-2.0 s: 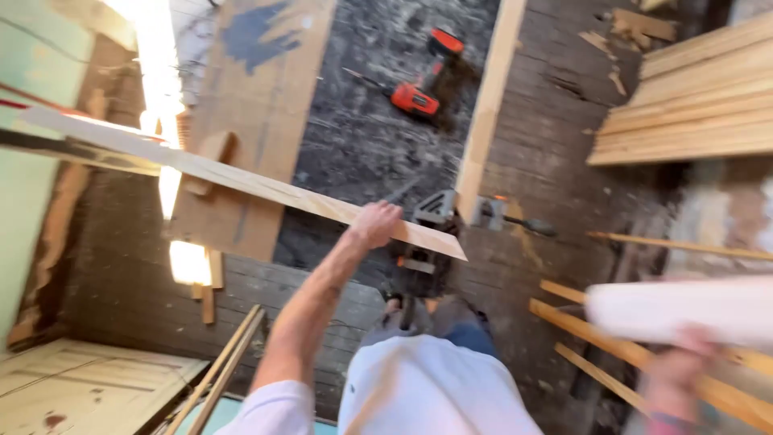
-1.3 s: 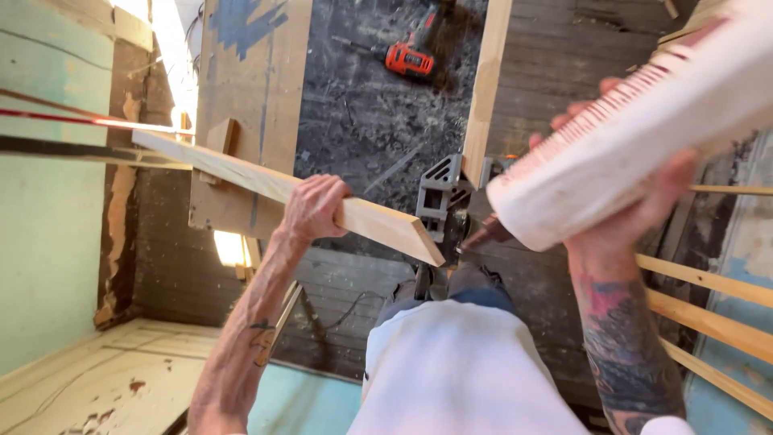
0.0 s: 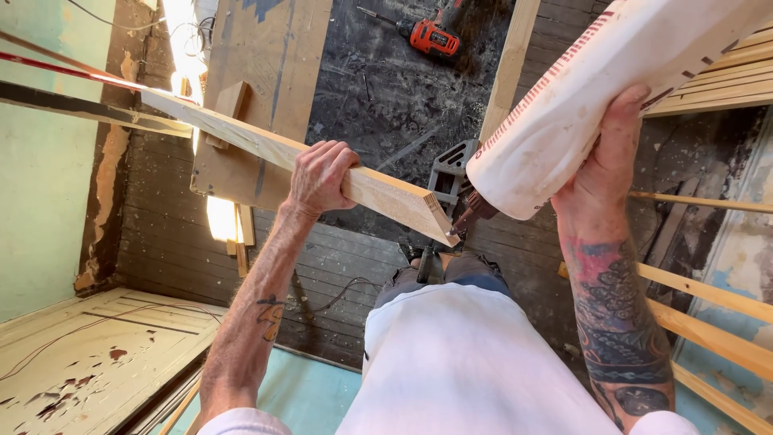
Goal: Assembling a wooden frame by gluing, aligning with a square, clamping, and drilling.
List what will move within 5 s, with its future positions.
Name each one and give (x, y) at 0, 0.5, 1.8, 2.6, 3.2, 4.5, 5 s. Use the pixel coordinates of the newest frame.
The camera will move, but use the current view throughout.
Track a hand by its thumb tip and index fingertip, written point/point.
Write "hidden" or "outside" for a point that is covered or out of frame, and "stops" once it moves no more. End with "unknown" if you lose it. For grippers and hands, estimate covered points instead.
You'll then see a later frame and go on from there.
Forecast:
white glue bottle with brown nozzle: (610, 97) (602, 91) (578, 80) (579, 82) (626, 75) (665, 110) (612, 77)
right hand: (642, 98)/(616, 43) (632, 107)/(617, 40) (616, 81)/(576, 15) (606, 92)/(573, 28) (617, 139)/(564, 43) (630, 167)/(638, 59) (634, 100)/(630, 29)

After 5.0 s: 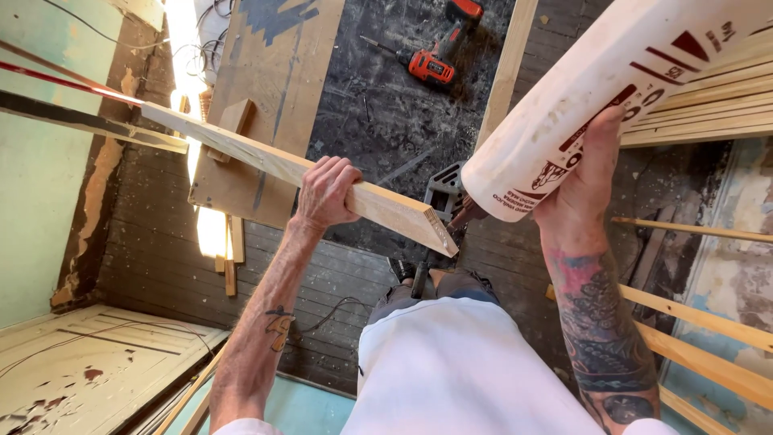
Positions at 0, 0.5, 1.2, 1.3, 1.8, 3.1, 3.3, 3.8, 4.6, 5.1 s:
white glue bottle with brown nozzle: (592, 103) (586, 105) (558, 94) (554, 93) (559, 75) (694, 159) (695, 163) (677, 166) (671, 189) (713, 177)
pale mitered wooden plank: (290, 169) (290, 169) (288, 168) (287, 169) (291, 170) (283, 155) stops
yellowish mitered wooden plank: (507, 70) (507, 70) (507, 70) (507, 70) (507, 70) (547, 62) (556, 61) (579, 24) outside outside
left hand: (358, 187)/(355, 183) (354, 187)/(355, 184) (359, 186)/(353, 184) (360, 188)/(354, 184) (362, 189)/(359, 184) (489, 143)/(475, 144) (484, 141)/(479, 151) (506, 138)/(488, 136) (520, 110)/(510, 107) (548, 57)/(548, 73)
right hand: (611, 121)/(606, 63) (602, 100)/(575, 67) (579, 87)/(560, 38) (574, 88)/(559, 40) (621, 43)/(549, 27) (745, 159)/(670, 140) (746, 164)/(669, 144) (731, 162)/(649, 142) (731, 186)/(648, 160) outside/(691, 143)

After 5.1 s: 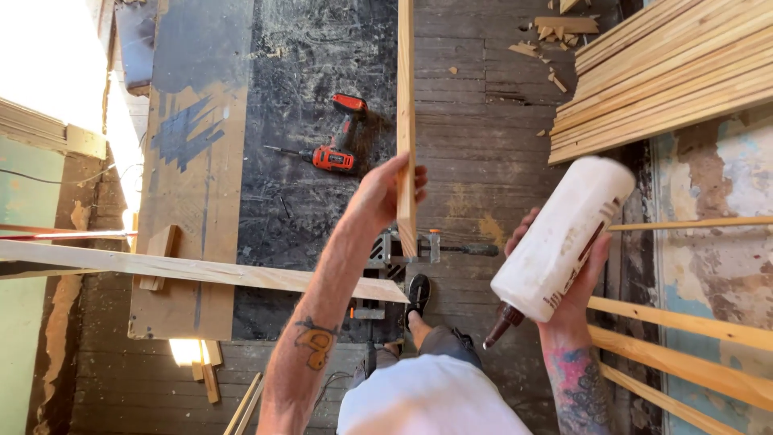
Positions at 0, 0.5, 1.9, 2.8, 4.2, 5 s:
white glue bottle with brown nozzle: (563, 239) (643, 188) (536, 111) (538, 104) (320, 205) (277, 167)
yellowish mitered wooden plank: (406, 115) (430, 108) (445, 105) (443, 109) (434, 84) (430, 75)
left hand: (408, 154)/(417, 163) (444, 108)/(449, 119) (439, 85)/(451, 98) (438, 88)/(451, 97) (440, 96)/(448, 110) (428, 89)/(441, 105)
right hand: (611, 236)/(540, 209) outside/(752, 87) (647, 81)/(644, 18) (642, 70)/(638, 11) (314, 219)/(327, 190) (386, 232)/(385, 211)

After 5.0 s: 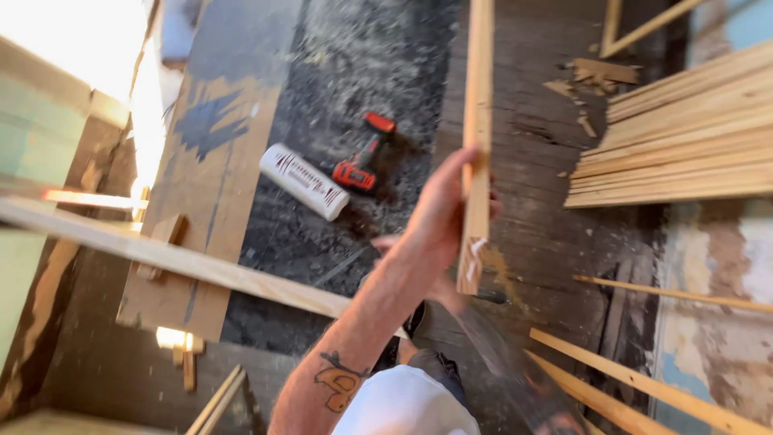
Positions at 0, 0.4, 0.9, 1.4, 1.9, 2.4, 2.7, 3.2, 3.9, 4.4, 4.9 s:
left hand: (474, 149)/(483, 164) (480, 130)/(485, 139) (480, 119)/(489, 138) (482, 121)/(493, 135) (481, 124)/(492, 135) (477, 124)/(489, 138) (478, 124)/(492, 142) (476, 126)/(488, 138) stops
right hand: (398, 271)/(401, 249) (524, 293)/(533, 235) (492, 278)/(488, 203) (490, 319)/(476, 254) (505, 267)/(486, 225) (511, 285)/(475, 237) (523, 235)/(485, 215) (539, 273)/(514, 233) (512, 327)/(477, 292) (525, 268)/(478, 242) (515, 307)/(460, 289)

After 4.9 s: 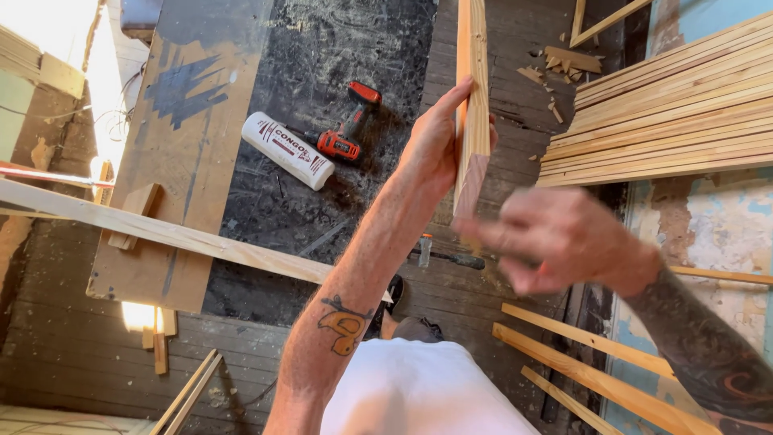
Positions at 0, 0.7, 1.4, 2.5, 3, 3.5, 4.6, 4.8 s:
pale mitered wooden plank: (193, 240) (193, 240) (193, 240) (193, 240) (193, 240) (193, 240) (220, 244) (225, 238)
yellowish mitered wooden plank: (472, 97) (469, 92) (468, 98) (458, 94) (457, 93) (416, 135) (396, 191) (392, 174)
left hand: (470, 80)/(480, 96) (464, 83)/(474, 96) (463, 83)/(475, 105) (455, 90)/(467, 103) (454, 100)/(463, 119) (401, 163)/(429, 172) (316, 286)/(335, 273) (318, 286)/(332, 269)
right hand: (507, 249)/(460, 228) (512, 247)/(468, 219) (527, 173)/(494, 134) (526, 170)/(481, 152) (510, 120)/(525, 62) (425, 124)/(447, 109) (401, 181)/(425, 170) (424, 199)/(431, 180)

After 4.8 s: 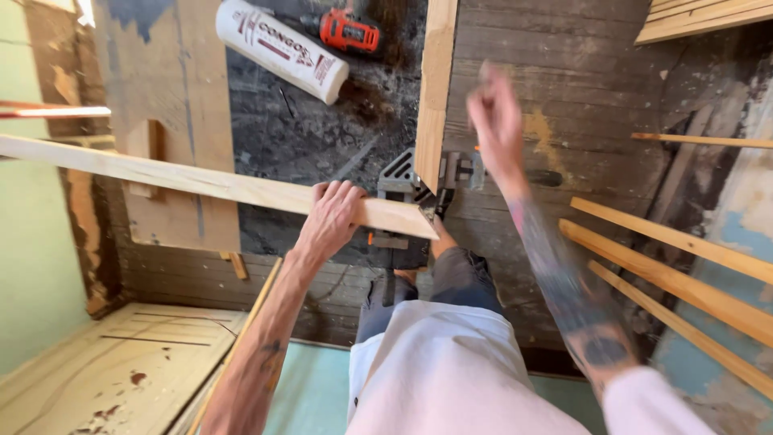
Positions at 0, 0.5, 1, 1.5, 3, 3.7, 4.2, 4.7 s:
pale mitered wooden plank: (223, 186) (179, 228) (130, 273) (114, 293) (81, 312) (71, 312) (76, 308) (77, 307)
left hand: (350, 218)/(363, 199) (267, 232)/(253, 224) (240, 260)/(229, 247) (225, 271)/(215, 261) (194, 295)/(197, 272) (194, 306)/(197, 272) (187, 301)/(196, 270) (188, 301)/(195, 269)
right hand: (474, 98)/(483, 66) (376, 329)/(321, 271) (349, 396)/(285, 361) (333, 389)/(270, 362) (303, 373)/(217, 342) (277, 358)/(200, 339) (255, 330)/(188, 309) (260, 329)/(192, 304)

